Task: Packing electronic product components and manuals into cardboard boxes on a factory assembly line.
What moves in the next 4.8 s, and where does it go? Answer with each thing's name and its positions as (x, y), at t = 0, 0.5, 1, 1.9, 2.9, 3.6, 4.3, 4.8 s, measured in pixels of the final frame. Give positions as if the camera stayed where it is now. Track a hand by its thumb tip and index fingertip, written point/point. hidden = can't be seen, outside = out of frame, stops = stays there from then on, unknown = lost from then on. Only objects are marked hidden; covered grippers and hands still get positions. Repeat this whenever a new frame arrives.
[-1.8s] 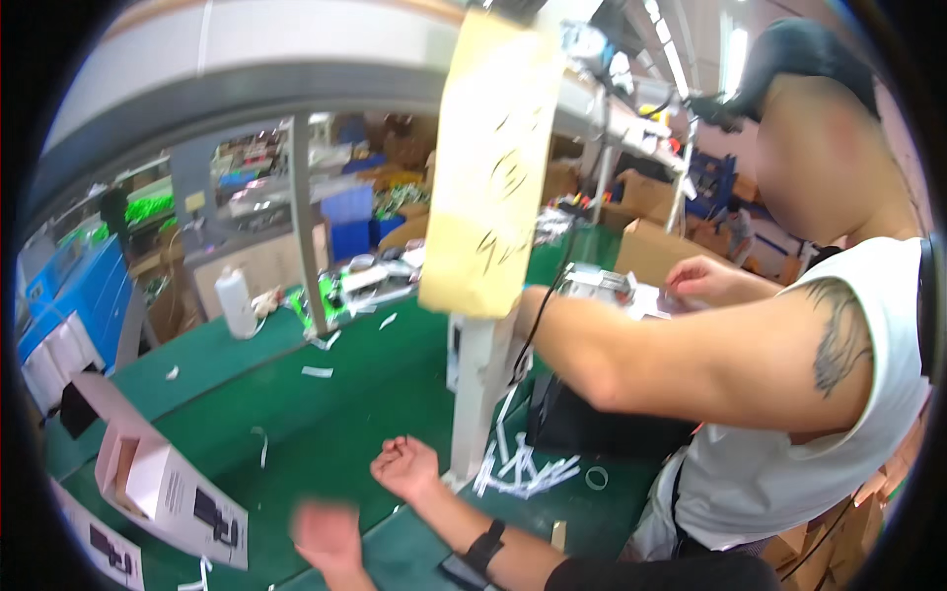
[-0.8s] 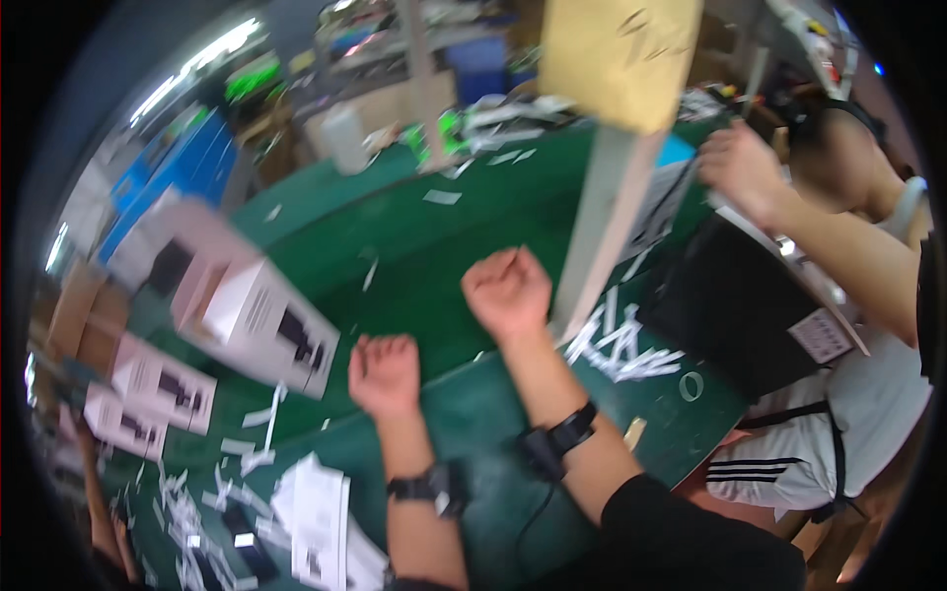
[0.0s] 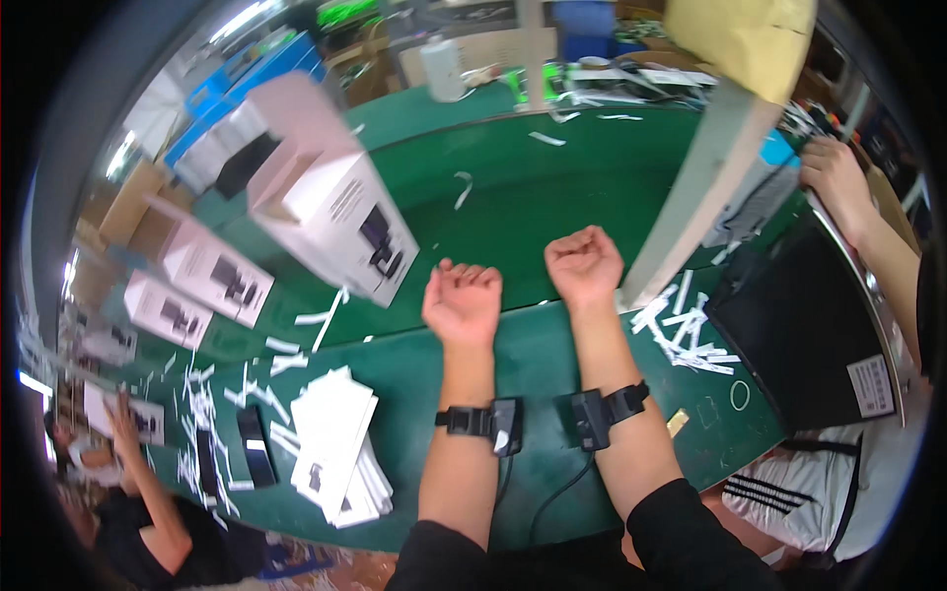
white microphone box with blue lid: (336, 225) (336, 225) (336, 225) (336, 225) (336, 225) (336, 225) (336, 225) (439, 210)
left hand: (434, 269)/(444, 263) (421, 274)/(432, 266) (414, 276)/(424, 275) (422, 259)/(426, 273) (448, 256)/(454, 264) (501, 265)/(499, 257) (366, 465)/(300, 425) (341, 479)/(338, 474)
right hand: (589, 229)/(591, 238) (578, 236)/(574, 240) (571, 236)/(571, 246) (590, 224)/(584, 226) (600, 228)/(594, 233) (496, 235)/(494, 241) (488, 233)/(535, 168) (466, 239)/(513, 145)

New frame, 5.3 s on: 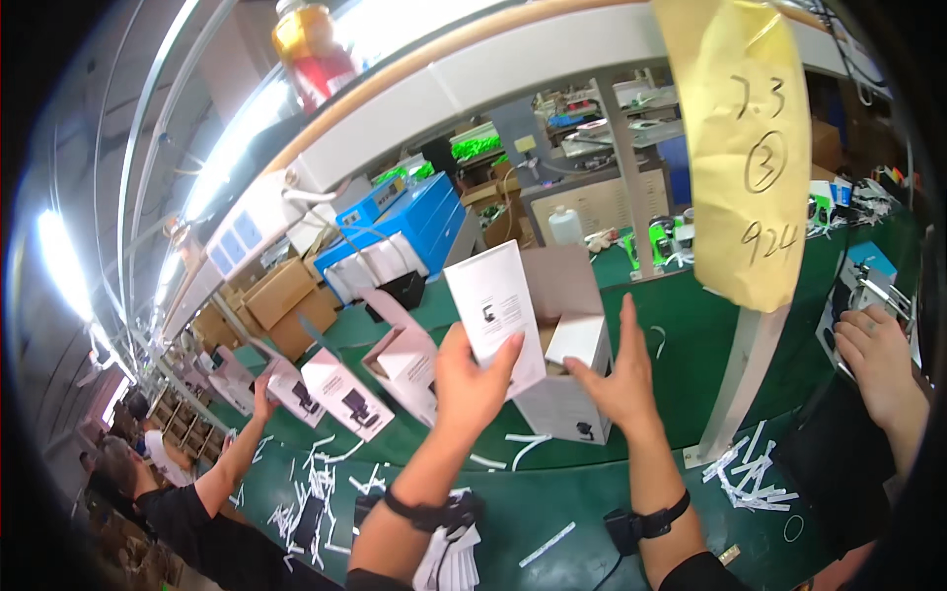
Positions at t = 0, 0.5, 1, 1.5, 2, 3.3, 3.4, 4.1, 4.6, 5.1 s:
white microphone box with blue lid: (565, 380) (554, 363) (558, 358) (585, 368) (605, 376) (599, 350) (598, 353) (659, 354) (670, 377) (670, 377)
white microphone box with blue lid: (405, 372) (405, 372) (405, 372) (405, 372) (405, 372) (405, 372) (405, 372) (405, 372) (491, 375) (499, 384)
left hand: (515, 339)/(498, 331) (506, 324)/(458, 282) (534, 342)/(528, 323) (545, 340)/(529, 305) (552, 362)/(547, 337) (604, 356)/(594, 350) (606, 357)/(595, 352) (581, 388)/(566, 362) (485, 527)/(455, 504) (502, 539)/(485, 527)
right hand: (571, 364)/(632, 295) (558, 371)/(594, 316) (568, 362)/(601, 321) (592, 345)/(592, 325) (589, 365)/(598, 337) (627, 361)/(648, 347) (625, 362)/(648, 350) (709, 312)/(714, 304) (513, 355)/(538, 302) (526, 380)/(544, 312)

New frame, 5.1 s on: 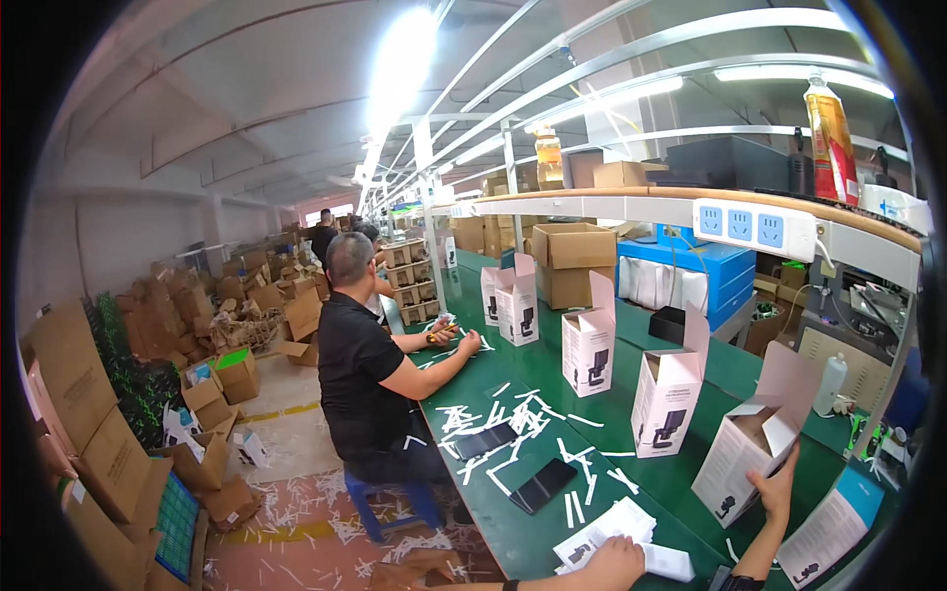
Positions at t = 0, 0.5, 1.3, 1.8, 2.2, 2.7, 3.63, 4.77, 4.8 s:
white microphone box with blue lid: (743, 462) (755, 495) (775, 490) (777, 495) (778, 498) (786, 503) (800, 516) (814, 524) (814, 524)
white instruction booklet: (607, 535) (750, 416) (794, 406) hidden hidden hidden hidden hidden hidden
left hand: (630, 577)/(626, 558) (767, 444)/(761, 431) (768, 425)/(778, 409) (783, 460)/(803, 425) (779, 455)/(784, 407) (791, 504)/(793, 464) (798, 509)/(806, 489) (628, 565)/(623, 519) (613, 570)/(605, 530)
right hand: (751, 474)/(796, 433) (783, 477)/(825, 446) (814, 470)/(832, 458) (807, 473)/(818, 459) (816, 479)/(804, 479) (810, 508)/(825, 489) (826, 516)/(826, 512) (839, 508)/(854, 499) (829, 505)/(847, 494)

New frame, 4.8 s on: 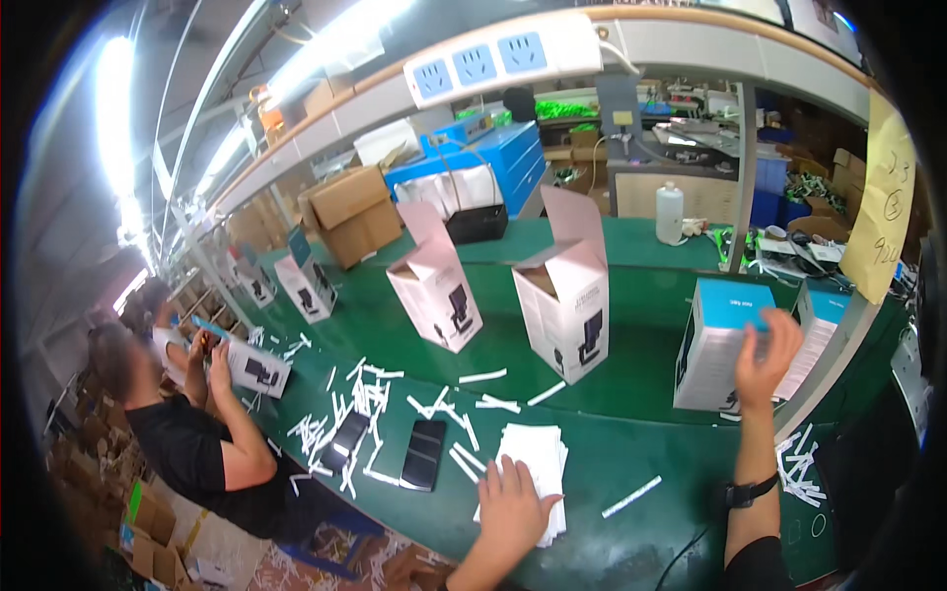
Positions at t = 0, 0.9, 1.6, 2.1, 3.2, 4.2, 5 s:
white microphone box with blue lid: (564, 312) (614, 362) (633, 338) (655, 331) (665, 344) (704, 334) (711, 353)
white instruction booklet: (531, 461) (538, 353) (582, 264) (585, 270) (597, 232) hidden hidden
left hand: (555, 496)/(517, 464) (546, 362)/(525, 333) (573, 283)/(558, 277) (583, 282)/(556, 265) (606, 282)/(580, 231) (669, 339)/(678, 307) (649, 331)/(646, 317)
right hand: (749, 328)/(766, 311) (659, 349)/(683, 268) (643, 321)/(664, 292) (655, 323)/(673, 291) (693, 314)/(704, 285) (710, 317)/(695, 318) (683, 350)/(706, 321)

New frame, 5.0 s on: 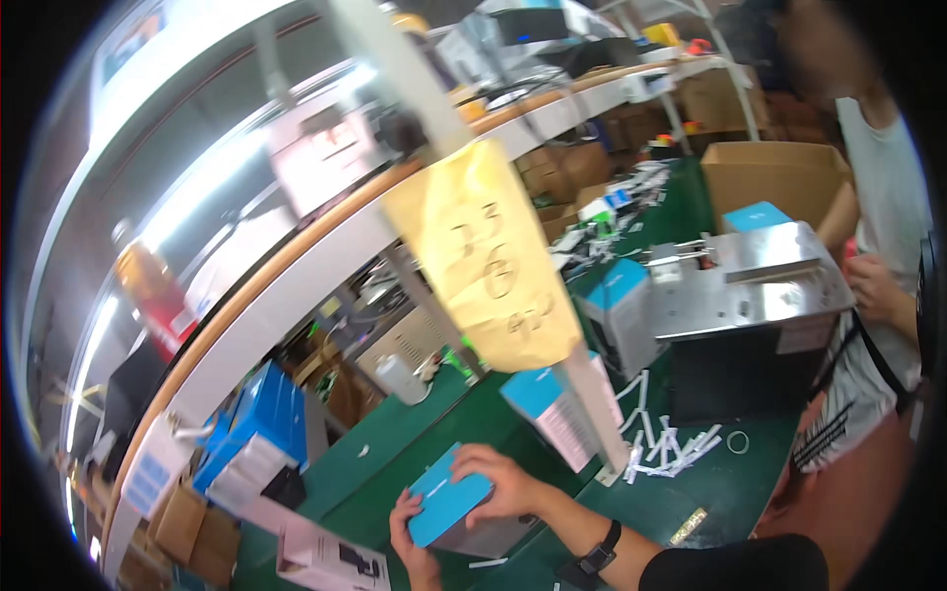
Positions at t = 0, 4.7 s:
white microphone box with blue lid: (471, 513) (553, 428)
left hand: (427, 520)/(418, 510) outside
right hand: (463, 510)/(459, 477) (390, 543)/(389, 469)

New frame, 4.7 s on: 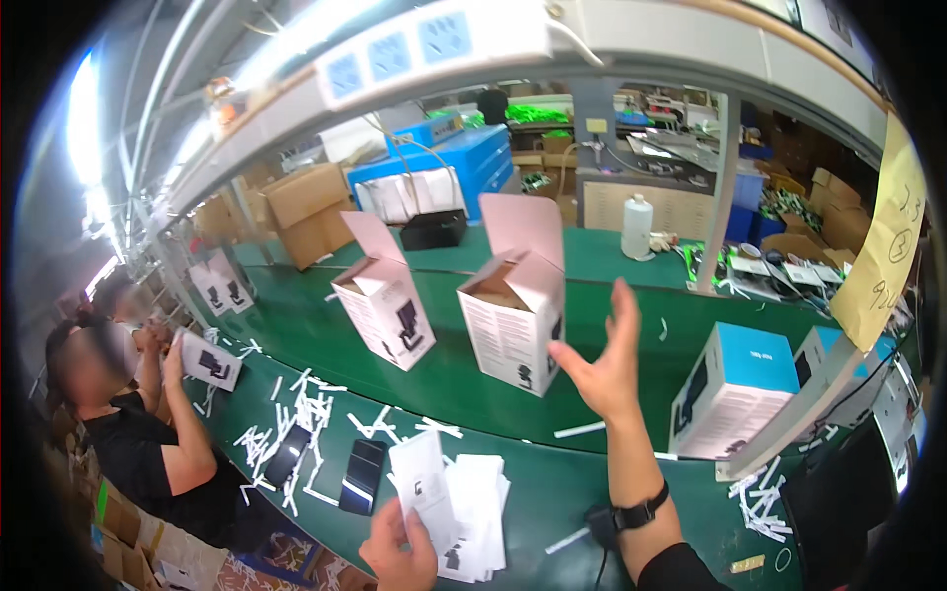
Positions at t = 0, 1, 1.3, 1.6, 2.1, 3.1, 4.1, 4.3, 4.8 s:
white microphone box with blue lid: (513, 325) (582, 362) (586, 356) (591, 362) (613, 357) (630, 358) (634, 357) (629, 357) (656, 369)
white instruction booklet: (423, 488) (569, 281) (549, 247) (592, 284) (563, 274) hidden hidden hidden hidden
left hand: (411, 514)/(400, 495) (584, 298)/(572, 288) (556, 282)/(541, 262) (562, 303)/(569, 278) (567, 291)/(566, 241) (613, 349)/(620, 325) (602, 355)/(591, 327) (596, 343)/(585, 323) (628, 363)/(636, 342)
right hand: (551, 350)/(621, 286) (575, 346)/(627, 304) (592, 336)/(639, 300) (609, 341)/(640, 311) (632, 328)/(646, 303) (648, 328)/(643, 334) (645, 361)/(659, 328) (643, 348)/(656, 324) (667, 362)/(678, 347)

